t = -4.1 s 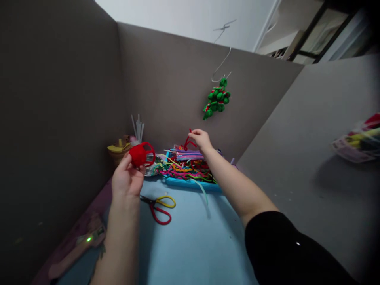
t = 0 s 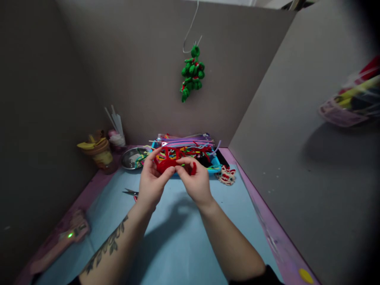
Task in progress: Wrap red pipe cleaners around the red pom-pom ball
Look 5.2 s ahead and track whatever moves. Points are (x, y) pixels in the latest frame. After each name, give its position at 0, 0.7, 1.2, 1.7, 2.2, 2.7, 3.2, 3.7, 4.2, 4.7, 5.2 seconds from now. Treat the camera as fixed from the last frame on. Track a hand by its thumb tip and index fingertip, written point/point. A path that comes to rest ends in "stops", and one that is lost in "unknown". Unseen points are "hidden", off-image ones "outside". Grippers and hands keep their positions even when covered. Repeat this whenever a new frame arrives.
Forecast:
red pom-pom ball with pipe cleaner loops: (167, 164) (170, 164) (171, 164) (171, 164) (171, 172) (176, 161) (181, 161) (184, 164) (182, 169) (169, 157) (172, 158)
red pipe cleaner: (194, 168) (198, 167) (190, 191) (189, 190) (203, 199) (192, 190) (188, 193) (189, 192) (193, 191) (204, 188) (181, 166)
left hand: (174, 167)/(161, 148) (174, 168)/(162, 148) (177, 170)/(167, 150) (176, 170)/(163, 147) (169, 164)/(167, 153) (163, 159)/(158, 154) (163, 160)/(160, 152) (165, 162)/(159, 152) (178, 169)/(170, 152) (170, 164)/(151, 149) (176, 167)/(158, 152)
right hand: (177, 166)/(177, 163) (183, 161)/(181, 164) (180, 163)/(181, 168) (181, 163)/(183, 167) (181, 166)/(179, 166) (187, 157)/(187, 159) (187, 157)/(187, 158) (188, 160)/(187, 159) (184, 160)/(183, 160) (194, 156)/(188, 155) (179, 168)/(174, 172)

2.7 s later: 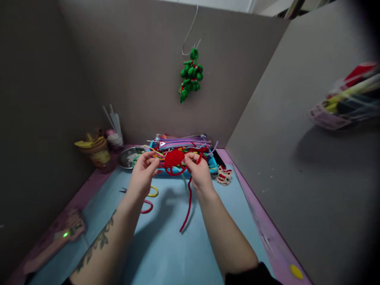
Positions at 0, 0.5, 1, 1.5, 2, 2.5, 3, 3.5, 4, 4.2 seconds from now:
red pom-pom ball with pipe cleaner loops: (175, 160) (179, 161) (182, 163) (180, 168) (167, 156) (170, 157) (170, 158) (168, 158) (167, 156) (165, 155)
red pipe cleaner: (190, 188) (185, 192) (187, 190) (191, 190) (201, 187) (179, 165) (182, 161) (178, 162) stops
left hand: (162, 158)/(156, 153) (162, 159)/(159, 152) (164, 161)/(158, 151) (177, 168)/(168, 152) (169, 163)/(149, 148) (174, 166)/(156, 151) (174, 167)/(155, 151) (174, 166)/(158, 151) (172, 166)/(155, 150) (171, 166)/(153, 150)
right hand: (185, 156)/(185, 158) (185, 156)/(185, 158) (186, 160)/(185, 158) (182, 160)/(181, 160) (192, 156)/(186, 155) (177, 167)/(172, 171) (179, 167)/(176, 170) (177, 164)/(172, 164) (174, 163)/(174, 168) (170, 164)/(173, 167)

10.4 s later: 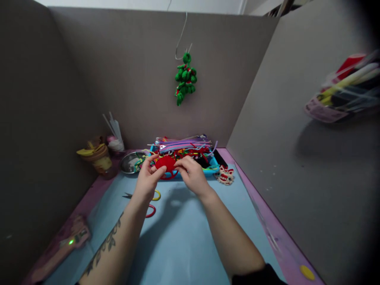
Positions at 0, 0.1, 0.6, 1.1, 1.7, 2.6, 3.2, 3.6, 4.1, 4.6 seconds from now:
red pom-pom ball with pipe cleaner loops: (166, 165) (166, 166) (167, 168) (167, 168) (166, 168) (165, 167) (166, 167) (172, 159) (166, 161) (166, 161)
red pipe cleaner: (177, 165) (177, 166) (176, 169) (174, 170) (173, 169) (184, 184) (182, 189) (179, 184) (176, 186) (176, 185)
left hand: (168, 166)/(159, 156) (168, 167)/(160, 156) (168, 167)/(163, 159) (168, 168)/(164, 156) (170, 172)/(167, 160) (168, 174)/(164, 160) (167, 174)/(166, 158) (168, 165)/(158, 154) stops
right hand: (177, 166)/(174, 168) (178, 167)/(175, 171) (174, 171)/(170, 172) (173, 172)/(169, 173) (172, 172)/(169, 175) (176, 167)/(176, 169) (175, 167)/(176, 171) (181, 160)/(179, 163) (176, 165)/(174, 167) (175, 164)/(174, 167)

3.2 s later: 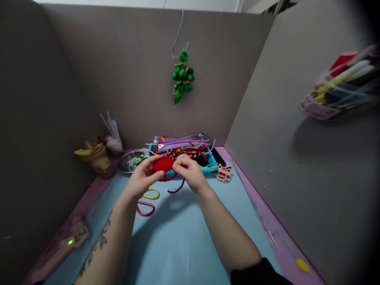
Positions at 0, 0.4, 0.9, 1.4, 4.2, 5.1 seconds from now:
red pom-pom ball with pipe cleaner loops: (164, 165) (170, 157) (165, 160) (164, 160) hidden (173, 156)
red pipe cleaner: (180, 187) (178, 183) (174, 184) (174, 184) hidden (180, 177)
left hand: (165, 172)/(164, 157) (166, 164)/(156, 153) (166, 164)/(157, 154) (168, 167)/(155, 152) (120, 170)/(129, 159) (174, 164)/(172, 155)
right hand: (173, 165)/(174, 170) (179, 159)/(177, 161) (174, 163)/(172, 166) (173, 163)/(172, 166) unknown

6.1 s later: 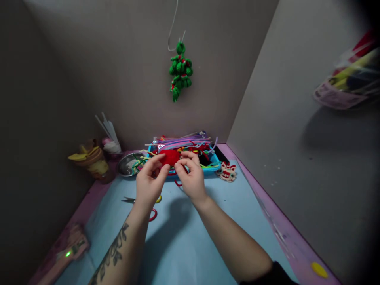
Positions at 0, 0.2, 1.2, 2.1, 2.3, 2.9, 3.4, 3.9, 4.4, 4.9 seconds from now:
red pom-pom ball with pipe cleaner loops: (170, 158) (169, 157) (168, 157) (162, 160) (156, 159) (154, 157) (153, 158) (127, 150) (160, 158) (174, 163)
red pipe cleaner: (179, 184) (179, 186) hidden (185, 171) (180, 171) (178, 169) (179, 168) (167, 162) (192, 142) (198, 146)
left hand: (170, 167)/(165, 156) (169, 165)/(157, 150) (171, 166)/(170, 162) (166, 166)/(161, 162) (159, 165)/(154, 162) (157, 164)/(152, 161) (158, 162)/(154, 160) (133, 156)/(128, 154) (165, 164)/(161, 162) (177, 169)/(172, 165)

